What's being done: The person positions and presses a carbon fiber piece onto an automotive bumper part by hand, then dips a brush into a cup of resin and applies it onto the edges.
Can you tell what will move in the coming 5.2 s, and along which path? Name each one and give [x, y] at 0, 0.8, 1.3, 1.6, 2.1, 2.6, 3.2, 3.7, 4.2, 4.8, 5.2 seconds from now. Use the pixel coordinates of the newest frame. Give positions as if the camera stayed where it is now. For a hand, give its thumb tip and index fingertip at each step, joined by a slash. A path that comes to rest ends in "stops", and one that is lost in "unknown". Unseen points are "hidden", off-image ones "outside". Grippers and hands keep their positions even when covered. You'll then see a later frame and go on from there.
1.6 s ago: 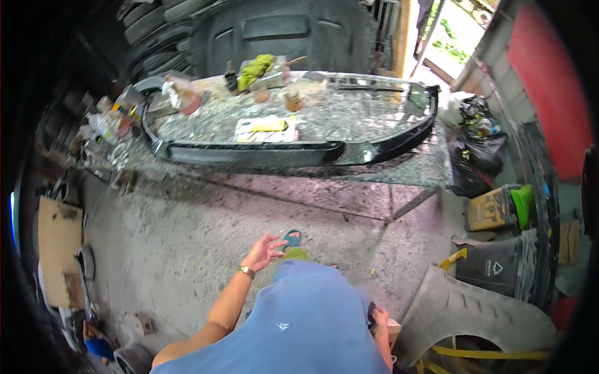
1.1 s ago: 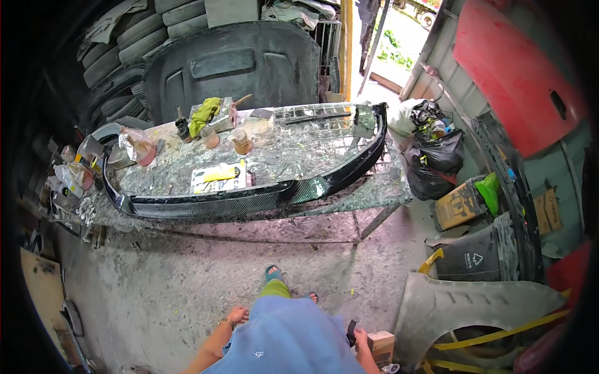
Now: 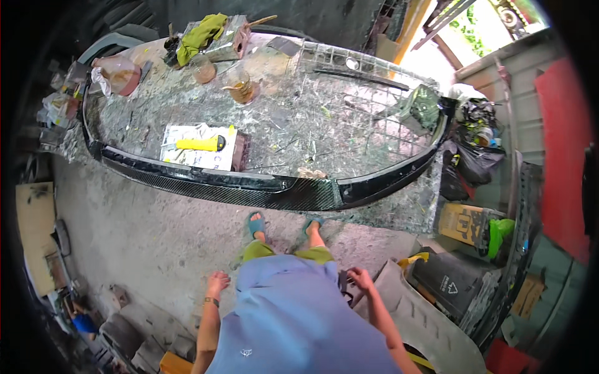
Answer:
small paintbrush with wooden handle and orange bristles: [236, 88] [236, 88] [236, 79] [257, 75] [280, 67] [381, 202] [347, 228] [351, 222] [351, 224] stops
left hand: [221, 268]/[223, 269] [225, 269]/[231, 272] [215, 265]/[218, 269] [216, 261]/[218, 265] [208, 255]/[214, 258] [227, 262]/[232, 265] [251, 283]/[255, 286] [247, 276]/[252, 278] stops
right hand: [347, 270]/[345, 270] [259, 99]/[259, 85] [239, 73]/[241, 72] [269, 60]/[268, 67] [295, 57]/[293, 62] [387, 214]/[393, 207] [351, 243]/[353, 232] [356, 236]/[359, 226] [355, 239]/[358, 230] stops

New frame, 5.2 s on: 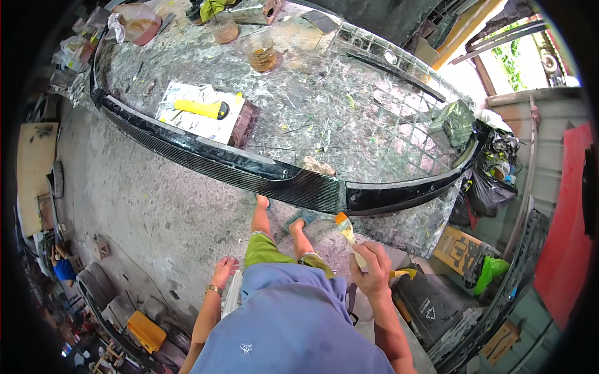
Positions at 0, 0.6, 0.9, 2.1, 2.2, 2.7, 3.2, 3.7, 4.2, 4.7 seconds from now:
small paintbrush with wooden handle and orange bristles: [351, 238] [342, 247] [340, 238] [307, 225] [328, 230] [365, 275] [313, 231] [181, 158] [272, 31] [262, 55]
left hand: [233, 255]/[237, 259] [225, 254]/[228, 256] [208, 247]/[207, 248] [183, 192]/[182, 192] [188, 194]/[187, 194] [197, 219]/[196, 222] [190, 236]/[192, 240] [183, 234]/[186, 238] [203, 273]/[206, 277] [206, 285]/[210, 288]
right hand: [351, 253]/[356, 245] [351, 258]/[357, 254] [356, 250]/[358, 246] [307, 243]/[317, 241] [327, 249]/[336, 245] [368, 298]/[370, 286] [321, 256]/[319, 244] [189, 163]/[183, 161] [272, 21]/[273, 26] [244, 68]/[248, 63]

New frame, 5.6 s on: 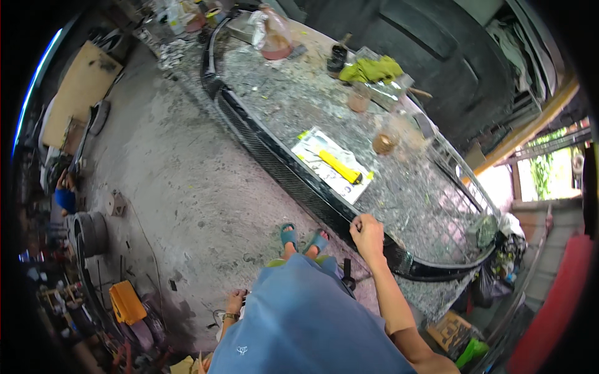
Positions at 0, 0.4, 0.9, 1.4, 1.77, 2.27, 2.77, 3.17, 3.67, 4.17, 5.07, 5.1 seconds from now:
left hand: [243, 287]/[246, 289] [249, 291]/[252, 293] [254, 287]/[257, 288] [230, 272]/[242, 276] [227, 252]/[230, 255] [201, 243]/[205, 247] [194, 242]/[196, 244] [203, 256]/[204, 257] [180, 214]/[184, 216] [159, 181]/[163, 184] [172, 115]/[173, 118] [171, 114]/[172, 117]
right hand: [354, 224]/[357, 223] [391, 201]/[394, 200] [405, 179]/[402, 183] [351, 185]/[351, 169] [332, 155]/[327, 161] unknown

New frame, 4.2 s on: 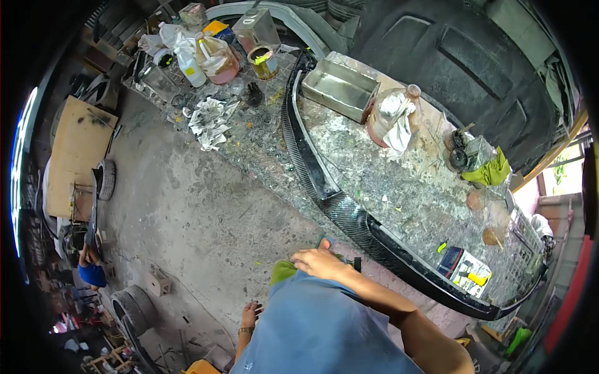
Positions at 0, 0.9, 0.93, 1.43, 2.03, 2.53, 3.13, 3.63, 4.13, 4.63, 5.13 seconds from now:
left hand: [255, 299]/[257, 298] [235, 213]/[237, 215] [234, 211]/[235, 213] [185, 187]/[196, 189] [249, 151]/[250, 157] [279, 264]/[290, 266] [308, 308]/[310, 300] [374, 325]/[375, 313] [386, 299]/[392, 294] [392, 313]/[389, 309] [394, 332]/[389, 333]
right hand: [297, 264]/[295, 257] [315, 277]/[319, 272] [312, 281]/[316, 277] [274, 300]/[275, 299] [290, 291]/[291, 289] [290, 312]/[291, 308] [289, 344]/[288, 342] [311, 344]/[310, 342] [368, 357]/[366, 356] [454, 354]/[450, 357] [450, 342]/[447, 341]

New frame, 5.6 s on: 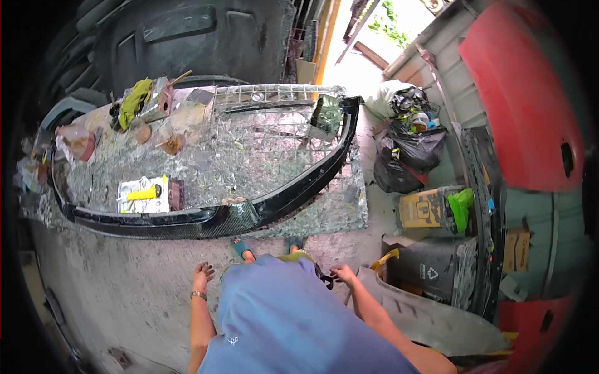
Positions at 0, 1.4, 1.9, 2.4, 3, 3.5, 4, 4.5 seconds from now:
left hand: [207, 264]/[209, 261] [254, 283]/[253, 281] [338, 240]/[335, 237] [275, 273]/[269, 273] [238, 302]/[237, 304] [232, 303]/[232, 306] [244, 306]/[243, 307] [248, 300]/[250, 301]
right hand: [330, 267]/[329, 268] [351, 244]/[351, 245] [341, 244]/[341, 240] [333, 241]/[327, 242] [325, 230]/[322, 231] [319, 228]/[315, 230] [321, 222]/[320, 223] [327, 226]/[325, 229]

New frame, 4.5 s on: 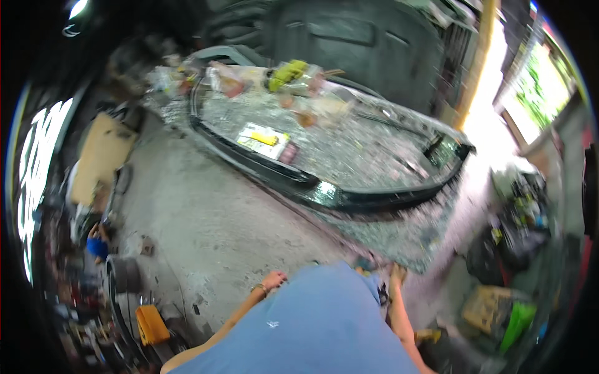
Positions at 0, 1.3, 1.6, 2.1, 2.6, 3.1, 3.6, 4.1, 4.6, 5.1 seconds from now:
left hand: [286, 273]/[286, 275] [268, 267]/[270, 269] [268, 288]/[270, 292] [270, 302]/[272, 305] [267, 291]/[269, 293] [258, 293]/[260, 296] [256, 280]/[257, 283] [259, 280]/[260, 283] [266, 269]/[268, 271] [272, 279]/[274, 282]
right hand: [395, 259]/[392, 261] [401, 261]/[404, 255] [398, 251]/[401, 250] [406, 242]/[407, 239] [415, 251]/[415, 248] [418, 264]/[416, 260] [415, 265]/[412, 263] [406, 261]/[406, 256] [396, 277]/[394, 279] [364, 291]/[363, 289]

